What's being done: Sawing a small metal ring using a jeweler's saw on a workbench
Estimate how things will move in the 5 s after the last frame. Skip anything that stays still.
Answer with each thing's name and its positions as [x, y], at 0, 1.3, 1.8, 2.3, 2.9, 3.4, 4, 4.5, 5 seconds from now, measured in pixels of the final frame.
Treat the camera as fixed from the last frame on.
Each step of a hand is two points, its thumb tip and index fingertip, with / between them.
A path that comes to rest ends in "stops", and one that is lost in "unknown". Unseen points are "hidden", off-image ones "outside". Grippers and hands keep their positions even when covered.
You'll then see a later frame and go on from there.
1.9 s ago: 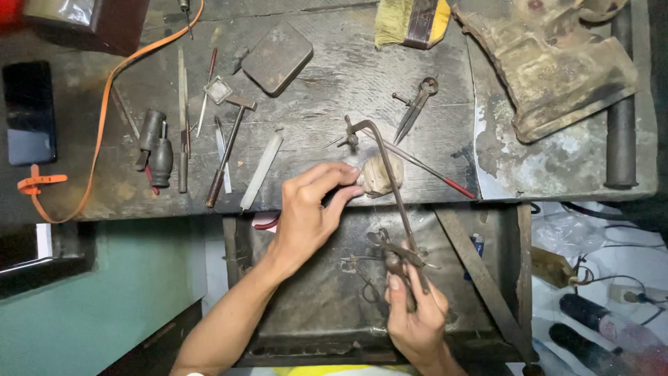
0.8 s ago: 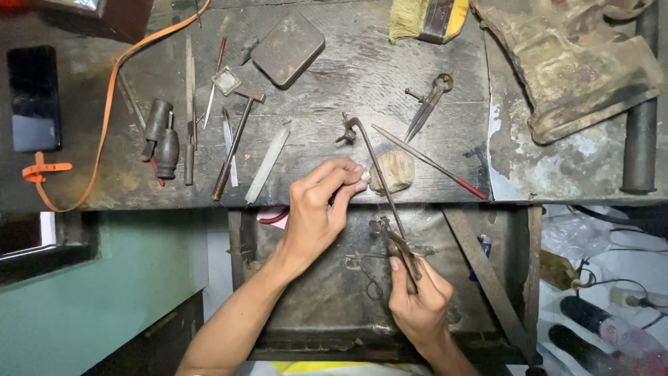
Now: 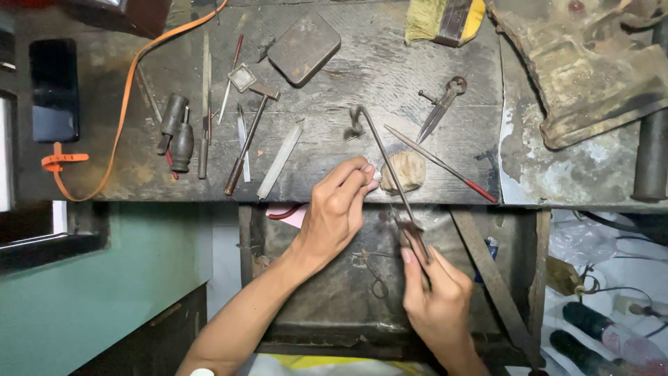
jeweler's saw: [402, 195] [406, 207] [407, 200] [402, 196] [401, 197] [398, 194] [394, 178] [404, 199] [408, 194]
right hand: [407, 255]/[405, 234] [411, 269]/[411, 246] [413, 269]/[415, 250] [405, 256]/[405, 239] [403, 255]/[401, 237] [401, 253]/[402, 233] [400, 239]/[397, 218] [407, 261]/[407, 240] [409, 258]/[411, 238]

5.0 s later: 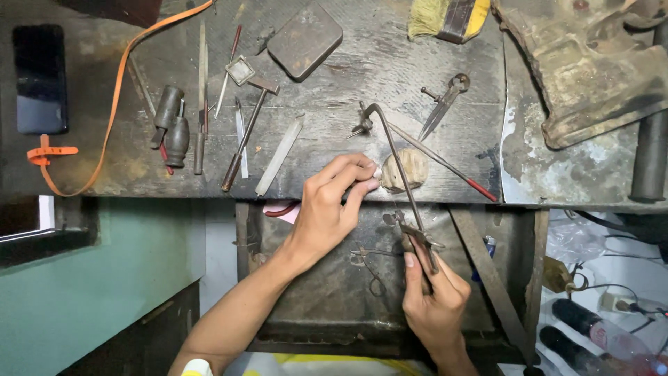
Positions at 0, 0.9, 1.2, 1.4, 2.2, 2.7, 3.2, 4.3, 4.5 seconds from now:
jeweler's saw: [409, 193] [396, 177] [397, 176] [410, 210] [416, 204] [401, 193] [410, 208] [401, 186] [411, 212]
right hand: [410, 258]/[412, 238] [398, 240]/[396, 222] [400, 240]/[398, 219] [415, 281]/[416, 255] [417, 274]/[419, 252] [405, 261]/[406, 242] [411, 270]/[412, 248] [400, 248]/[402, 226] [410, 273]/[410, 252]

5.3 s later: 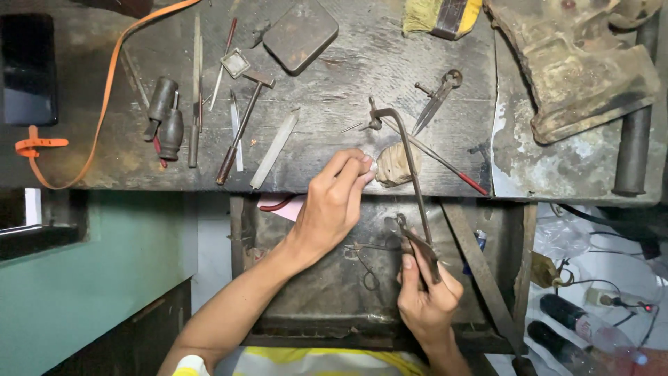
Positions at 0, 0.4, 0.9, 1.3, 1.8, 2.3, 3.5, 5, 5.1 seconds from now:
jeweler's saw: [420, 198] [410, 189] [400, 187] [397, 187] [401, 193] [401, 194] [393, 183] [402, 189] [393, 171]
right hand: [408, 259]/[413, 241] [406, 251]/[408, 230] [399, 244]/[400, 228] [397, 245]/[397, 227] [397, 253]/[399, 232] [405, 255]/[406, 234] [401, 247]/[400, 224] [412, 257]/[409, 232] [401, 236]/[399, 212]

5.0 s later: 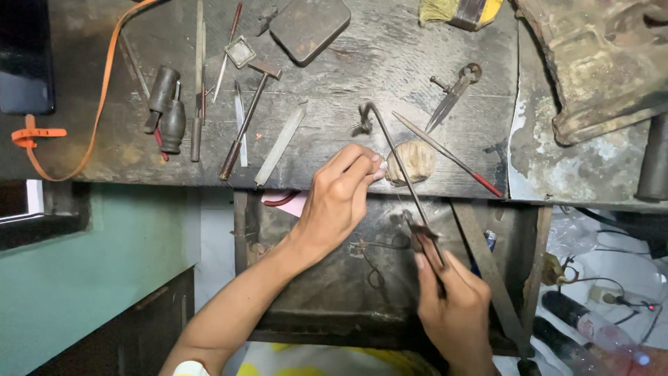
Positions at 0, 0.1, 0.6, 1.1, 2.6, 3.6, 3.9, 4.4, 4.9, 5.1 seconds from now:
jeweler's saw: [412, 190] [404, 171] [415, 190] [404, 185] [410, 196] [411, 187] [406, 184] [403, 174] [416, 202] [407, 189]
left hand: [371, 168]/[370, 179] [372, 167]/[371, 178] [378, 167]/[383, 162] [370, 169]/[376, 168] [367, 169]/[374, 172] [374, 167]/[374, 169] [368, 170]/[373, 175] stops
right hand: [421, 261]/[419, 235] [410, 239]/[409, 214] [422, 261]/[425, 239] [409, 252]/[408, 234] [408, 260]/[410, 239] [411, 255]/[414, 235] [408, 251]/[410, 232] [404, 240]/[404, 219] [417, 275]/[420, 246] [410, 256]/[410, 233]

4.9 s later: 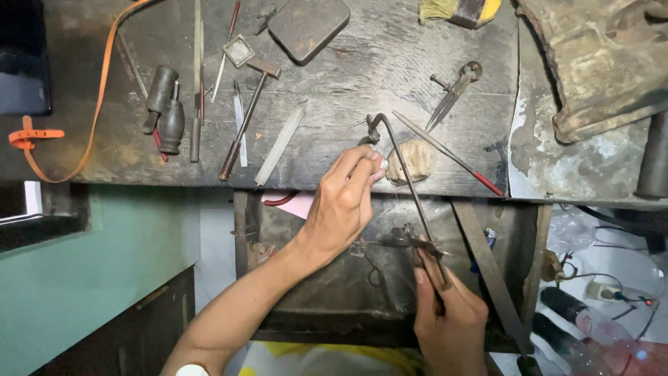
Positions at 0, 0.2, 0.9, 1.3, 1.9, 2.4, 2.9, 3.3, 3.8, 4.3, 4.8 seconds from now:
jeweler's saw: [416, 202] [407, 189] [409, 193] [416, 203] [409, 196] [408, 183] [413, 195] [461, 190] [483, 200] [492, 209] [455, 216]
small silver ring: [383, 164] [383, 165] [384, 165] [383, 164] [383, 164] [384, 165] [383, 164] [382, 162] [371, 160] stops
white candle: [280, 145] [280, 145] [280, 145] [280, 145] [280, 145] [280, 145] [280, 145] [280, 145] [280, 145] [280, 145] [296, 147]
left hand: [367, 170]/[374, 173] [366, 168]/[372, 174] [366, 169]/[373, 174] [366, 169]/[375, 168] [365, 169]/[375, 171] [369, 169]/[375, 174] [367, 169]/[374, 173] [377, 170]/[378, 164] [367, 168]/[374, 148] [364, 221]/[363, 200] [293, 168]/[289, 153]
right hand: [418, 274]/[421, 245] [410, 255]/[410, 233] [407, 261]/[409, 235] [417, 274]/[416, 246] [408, 264]/[411, 237] [408, 247]/[408, 221] [413, 263]/[414, 239] [442, 260]/[451, 239] [458, 263]/[466, 244] [457, 270]/[465, 255] [433, 282]/[444, 266]

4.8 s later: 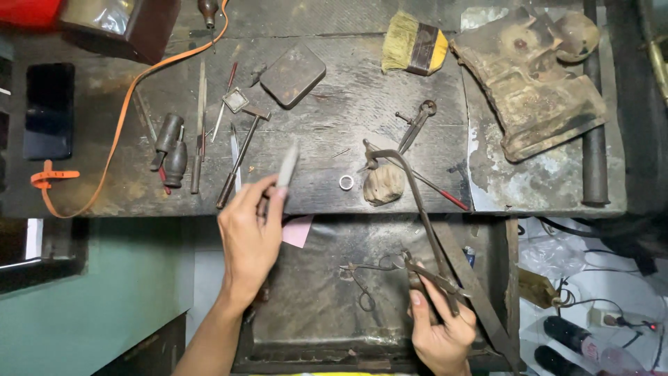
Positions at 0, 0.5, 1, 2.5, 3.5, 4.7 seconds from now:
jeweler's saw: [429, 231] [377, 244] [382, 245] [380, 210] [385, 216] [379, 200]
small silver ring: [347, 183] [347, 183] [347, 183] [361, 184] stops
white candle: [285, 175] [346, 245] [337, 235] [277, 170] stops
left hand: [282, 192]/[279, 179] [339, 245]/[351, 238] [331, 232]/[343, 225] [359, 188]/[353, 187] [350, 185]/[350, 190] [348, 185]/[350, 194]
right hand: [415, 294]/[423, 277] [387, 302]/[392, 288] [389, 303]/[392, 285] [388, 268]/[391, 253] [396, 280]/[392, 266] [388, 256]/[386, 239]

